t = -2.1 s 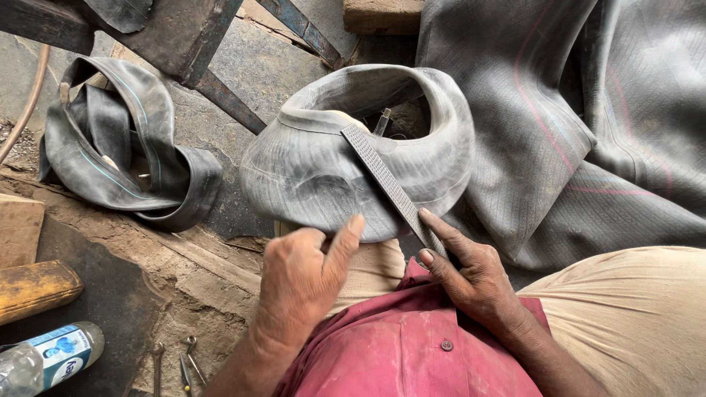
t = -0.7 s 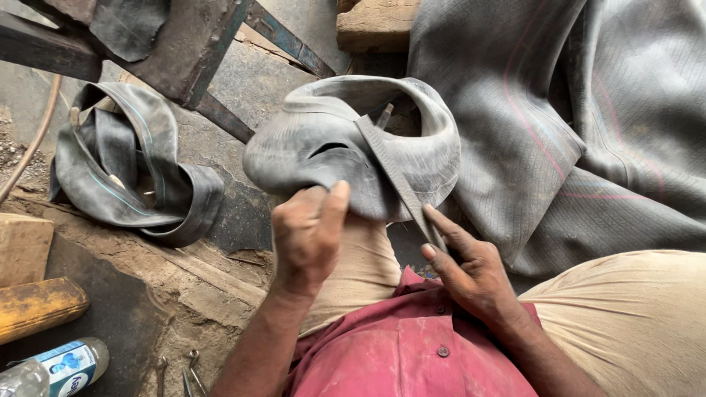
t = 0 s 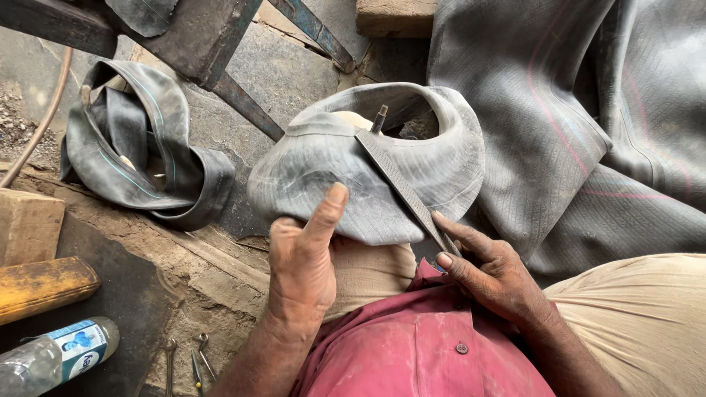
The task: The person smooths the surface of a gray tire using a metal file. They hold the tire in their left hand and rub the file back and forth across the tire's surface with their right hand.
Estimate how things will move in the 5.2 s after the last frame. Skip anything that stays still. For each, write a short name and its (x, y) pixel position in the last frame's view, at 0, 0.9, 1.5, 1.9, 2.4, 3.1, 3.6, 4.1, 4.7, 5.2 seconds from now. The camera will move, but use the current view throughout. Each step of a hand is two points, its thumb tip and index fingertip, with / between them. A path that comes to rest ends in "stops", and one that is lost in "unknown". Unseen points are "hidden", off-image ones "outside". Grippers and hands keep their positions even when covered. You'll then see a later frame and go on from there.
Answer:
light gray rubber inner tube: (364, 165) (366, 153) (365, 150) (362, 158) (357, 156) (359, 152) (359, 153) (359, 150) (363, 149) (364, 154)
flat metal file: (404, 191) (418, 166) (434, 196) (421, 187) (434, 195) (403, 180) (404, 173) (407, 164) (457, 208) (452, 224)
left hand: (341, 206)/(343, 222) (388, 201)/(382, 192) (397, 204)/(396, 208) (392, 207)/(395, 214) (387, 206)/(390, 200) (397, 203)/(401, 202) (399, 204)/(404, 203) (396, 204)/(401, 203) (391, 204)/(394, 209) (393, 209)/(396, 213)
right hand: (443, 261)/(437, 217) (455, 251)/(450, 204) (457, 271)/(454, 218) (464, 269)/(460, 218) (473, 284)/(463, 231) (439, 258)/(436, 209) (446, 252)/(444, 205) (449, 249)/(447, 204) (502, 290)/(493, 238) (490, 296)/(476, 242)

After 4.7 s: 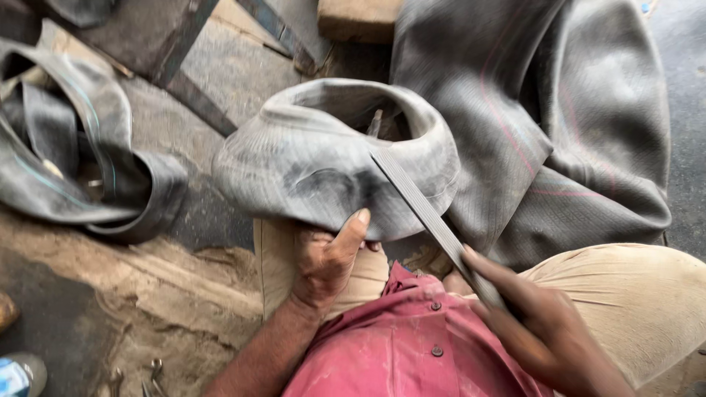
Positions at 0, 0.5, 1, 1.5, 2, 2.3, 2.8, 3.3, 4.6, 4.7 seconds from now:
flat metal file: (430, 221) (431, 239) (423, 236) (411, 222) (399, 210) (428, 215) (430, 226) (425, 235) (414, 198) (419, 224)
left hand: (366, 217)/(368, 223) (367, 222)/(371, 226) (365, 222)/(370, 232) (361, 223)/(367, 231) (361, 222)/(365, 235) (364, 227)/(369, 236) (363, 226)/(366, 236) (355, 221)/(359, 231) (358, 216)/(362, 233) (360, 216)/(363, 238)
right hand: (476, 303)/(466, 251) (469, 312)/(455, 257) (460, 306)/(450, 255) (448, 293)/(439, 239) (437, 282)/(427, 230) (471, 291)/(463, 242) (473, 297)/(459, 248) (463, 304)/(449, 250) (453, 273)/(449, 225) (465, 297)/(450, 244)

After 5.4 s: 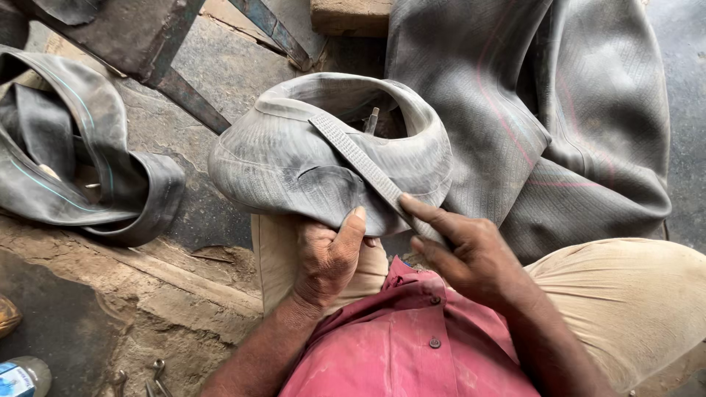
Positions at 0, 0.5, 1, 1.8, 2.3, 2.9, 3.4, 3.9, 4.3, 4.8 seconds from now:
light gray rubber inner tube: (331, 156) (328, 155) (327, 154) (332, 154) (335, 165) (324, 163) (322, 161) (324, 166) (317, 157) (318, 163)
flat metal file: (374, 176) (372, 176) (381, 179) (413, 221) (406, 217) (362, 181) (389, 228) (412, 210) (418, 199) (392, 225)
left hand: (360, 217)/(371, 228) (361, 216)/(368, 227) (360, 216)/(368, 222) (337, 185)/(351, 197) (331, 204)/(333, 191) (352, 213)/(354, 206) (346, 208)/(345, 208) (308, 187)/(329, 200) (333, 215)/(330, 230) (344, 218)/(347, 232)
right hand: (420, 249)/(413, 204) (420, 256)/(414, 210) (422, 256)/(418, 207) (455, 299)/(450, 246) (446, 292)/(435, 244) (406, 261)/(400, 208) (446, 295)/(432, 243) (455, 289)/(453, 240) (456, 284)/(452, 237) (425, 291)/(413, 238)

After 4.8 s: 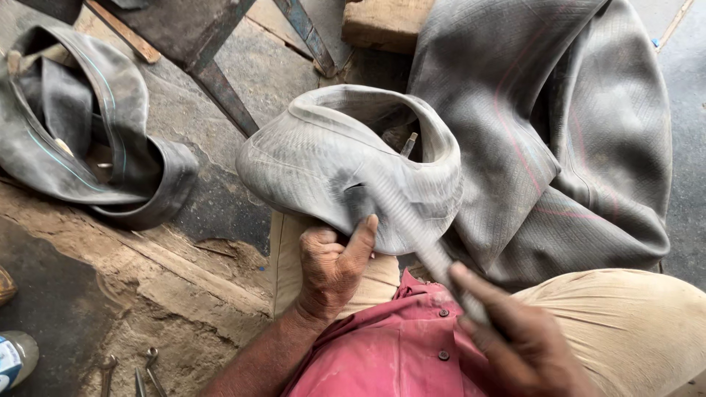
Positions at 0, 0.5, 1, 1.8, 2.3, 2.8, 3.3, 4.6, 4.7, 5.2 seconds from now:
flat metal file: (421, 239) (409, 246) (390, 222) (430, 238) (418, 249) (400, 240) (385, 228) (417, 249) (389, 215) (387, 205)
left hand: (372, 227)/(371, 241) (368, 225)/(361, 250) (369, 230)/(367, 245) (369, 228)/(361, 247) (371, 232)/(365, 252) (364, 228)/(359, 238) (365, 225)/(358, 244) (379, 223)/(376, 237) (377, 222)/(380, 229) (379, 226)/(377, 241)
right hand: (449, 309)/(443, 255) (448, 315)/(431, 253) (435, 298)/(426, 246) (470, 317)/(459, 264) (464, 320)/(449, 261) (443, 311)/(431, 257) (436, 298)/(424, 250) (463, 328)/(449, 268) (436, 294)/(429, 245) (429, 278)/(425, 234)

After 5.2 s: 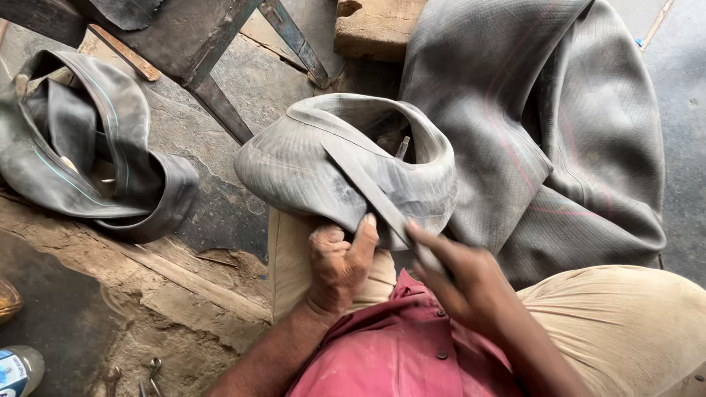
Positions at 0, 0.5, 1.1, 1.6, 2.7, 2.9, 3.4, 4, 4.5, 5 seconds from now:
light gray rubber inner tube: (346, 170) (343, 166) (337, 181) (327, 176) (362, 210) (352, 200) (342, 158) (344, 163) (348, 160) (353, 158)
flat metal file: (381, 204) (377, 181) (399, 217) (398, 192) (408, 223) (387, 230) (390, 181) (429, 225) (420, 237) (411, 235)
left hand: (373, 224)/(372, 239) (369, 220)/(365, 239) (368, 230)/(362, 240) (337, 218)/(330, 244) (376, 219)/(374, 209) (366, 225)/(362, 208) (367, 207)/(370, 217) (368, 213)/(367, 232) (375, 218)/(374, 221) (375, 216)/(372, 232)
right hand: (423, 273)/(419, 230) (416, 251)/(411, 205) (443, 279)/(432, 230) (429, 252)/(421, 218) (432, 241)/(426, 207) (446, 241)/(443, 202) (425, 255)/(421, 212) (454, 287)/(444, 237) (454, 299)/(443, 246) (448, 299)/(435, 246)

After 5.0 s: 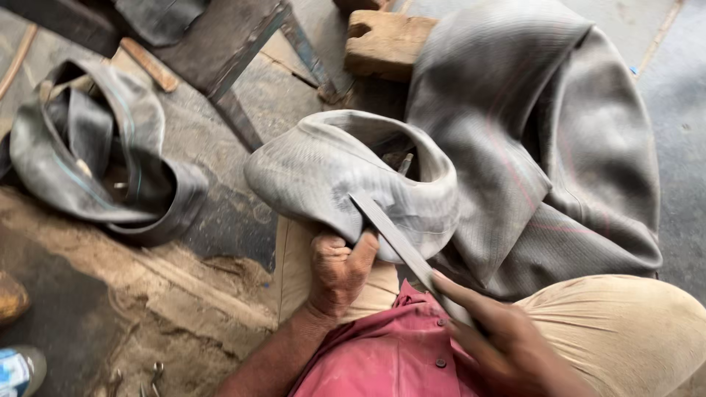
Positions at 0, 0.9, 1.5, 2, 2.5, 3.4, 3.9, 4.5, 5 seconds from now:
flat metal file: (408, 254) (409, 252) (372, 214) (371, 210) (372, 210) (341, 211) (360, 211) (372, 205) (391, 202)
left hand: (374, 235)/(371, 251) (367, 234)/(356, 252) (362, 237)/(357, 263) (357, 238)/(357, 254) (362, 241)/(358, 247) (355, 253)/(337, 254) (337, 263)/(321, 261) (343, 264)/(320, 263) (368, 222)/(365, 215)
right hand: (445, 315)/(431, 264) (450, 319)/(436, 269) (415, 280)/(406, 237) (411, 274)/(402, 226) (406, 272)/(396, 230) (379, 269)/(369, 221) (394, 268)/(386, 222) (405, 254)/(389, 224) (424, 243)/(398, 221)

